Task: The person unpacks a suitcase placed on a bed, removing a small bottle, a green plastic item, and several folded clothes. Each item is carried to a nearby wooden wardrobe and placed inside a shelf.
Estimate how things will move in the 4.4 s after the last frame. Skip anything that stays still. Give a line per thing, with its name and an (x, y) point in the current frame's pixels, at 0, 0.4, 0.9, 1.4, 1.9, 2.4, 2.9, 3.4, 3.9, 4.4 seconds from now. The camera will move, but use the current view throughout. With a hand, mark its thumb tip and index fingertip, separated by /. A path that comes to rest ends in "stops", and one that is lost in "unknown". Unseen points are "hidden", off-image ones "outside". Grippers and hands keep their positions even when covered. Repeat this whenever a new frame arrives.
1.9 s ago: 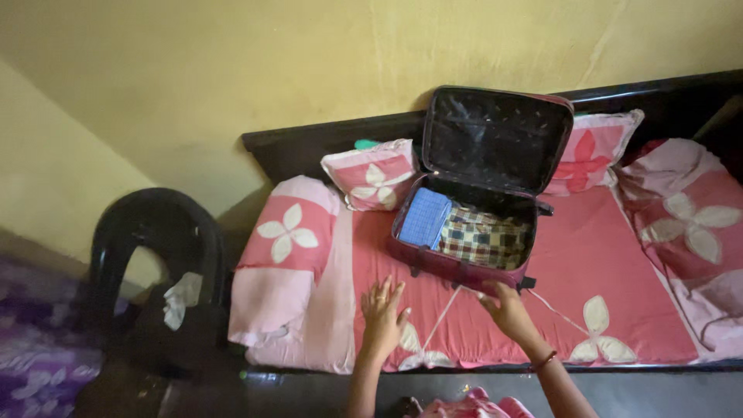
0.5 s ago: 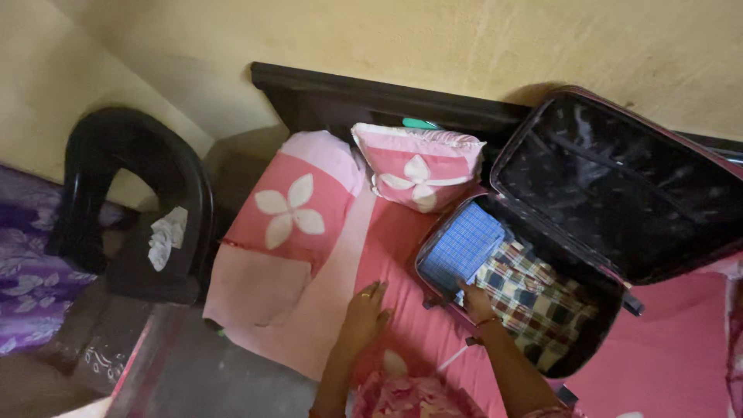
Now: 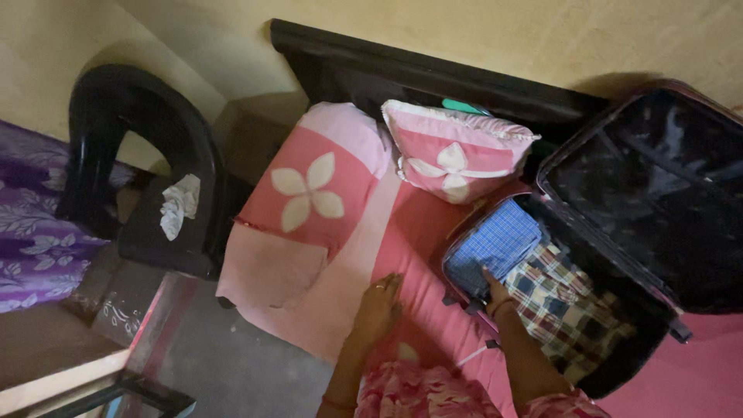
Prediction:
folded blue checked cloth: (496, 247) (490, 250) (418, 306) (326, 323) (269, 356) (179, 385) outside outside outside hidden
left hand: (398, 304)/(398, 275) (402, 305)/(397, 278) (359, 275)/(391, 263) (287, 301)/(306, 278) (163, 376)/(204, 340) outside/(148, 399) outside outside outside unknown
right hand: (481, 262)/(476, 262) (491, 259)/(491, 258) (455, 328)/(439, 305) (425, 326)/(414, 297) (345, 322)/(338, 303) (225, 306)/(224, 307) outside/(19, 414) outside outside outside

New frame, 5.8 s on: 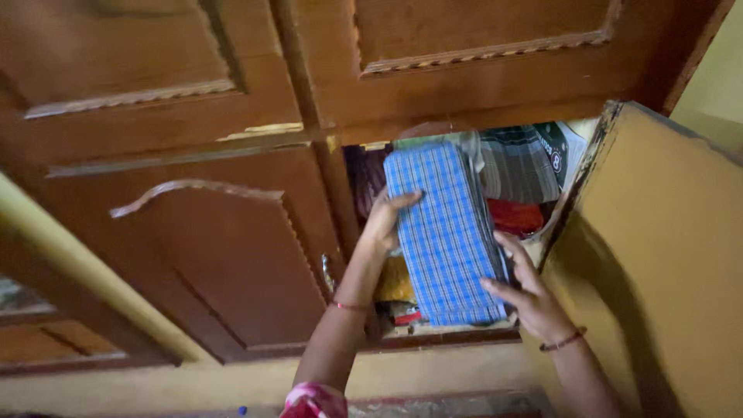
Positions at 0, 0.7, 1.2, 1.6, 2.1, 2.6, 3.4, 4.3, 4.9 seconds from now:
folded blue checked cloth: (445, 235) (442, 169) (440, 148) (438, 150) (433, 160) (428, 163) (425, 156) hidden hidden
left hand: (417, 196)/(418, 181) (394, 109)/(401, 104) (362, 142)/(360, 133) (390, 167)/(354, 143) (414, 147)/(407, 141) (411, 143)/(404, 147) (419, 275)/(411, 252) outside outside
right hand: (485, 284)/(492, 237) (462, 165)/(472, 140) (494, 81)/(495, 74) (471, 96)/(477, 82) (445, 142)/(450, 126) (440, 149)/(450, 137) (448, 300)/(451, 274) outside outside

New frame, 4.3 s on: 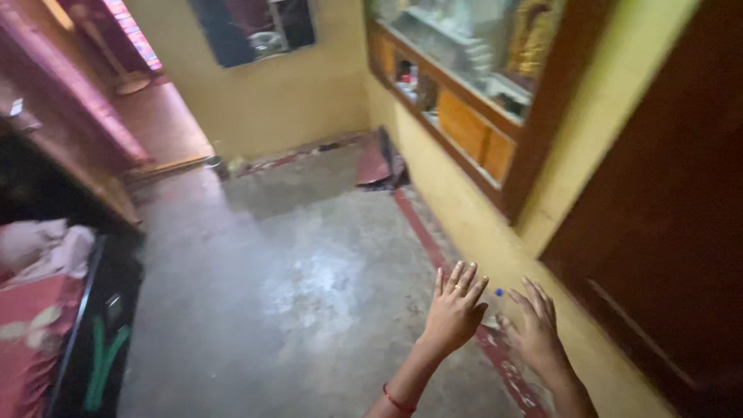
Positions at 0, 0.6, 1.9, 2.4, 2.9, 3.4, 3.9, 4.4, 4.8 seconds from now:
left hand: (485, 307)/(485, 278) (277, 271)/(266, 250) outside outside outside outside outside outside outside
right hand: (502, 318)/(511, 289) (304, 254)/(303, 234) (1, 291)/outside outside outside outside outside outside outside

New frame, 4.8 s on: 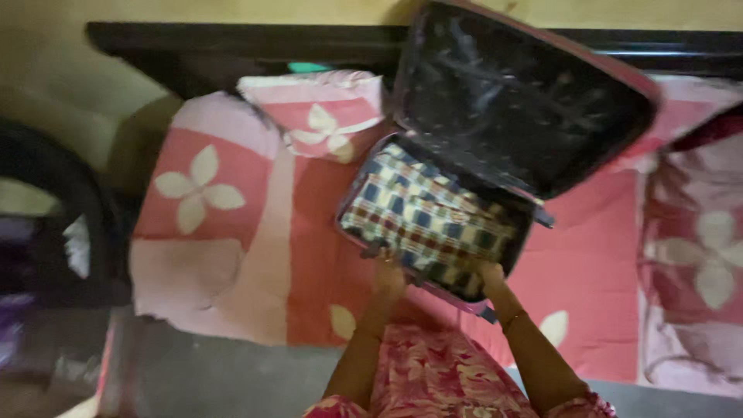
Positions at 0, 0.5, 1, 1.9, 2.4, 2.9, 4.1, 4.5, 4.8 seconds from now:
folded cream, navy and maroon plaid cloth: (426, 221) (436, 219) (419, 220) (439, 252) (545, 275) (508, 339) outside outside outside
left hand: (403, 273)/(398, 250) (409, 275)/(405, 253) (396, 274)/(391, 252) (394, 275)/(395, 257) (381, 267)/(389, 242) (420, 274)/(433, 261) (736, 370)/(736, 333) outside outside
right hand: (469, 252)/(468, 254) (481, 247)/(480, 253) (453, 252)/(450, 256) (466, 238)/(463, 231) (629, 304)/(623, 297) (586, 354)/(570, 345) (737, 356)/(695, 336) (721, 357)/(699, 343) (737, 385)/(723, 371)

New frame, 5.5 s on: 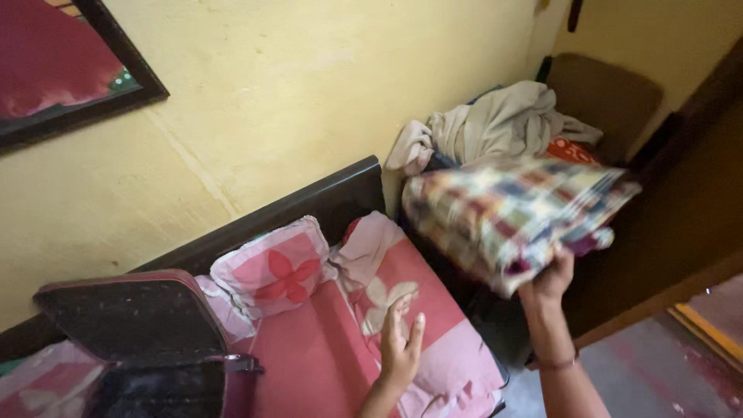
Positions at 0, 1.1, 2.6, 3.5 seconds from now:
folded cream, navy and maroon plaid cloth: (517, 218) (438, 106) hidden hidden
maroon suitcase with black lining: (151, 354) (151, 354) (144, 221) (137, 288)
left hand: (420, 316)/(409, 296) (336, 324)/(334, 319) (179, 356)/(181, 354) (165, 384)/(170, 379)
right hand: (560, 249)/(549, 223) (371, 275)/(368, 284) (236, 167)/(238, 138) (269, 287)/(270, 272)

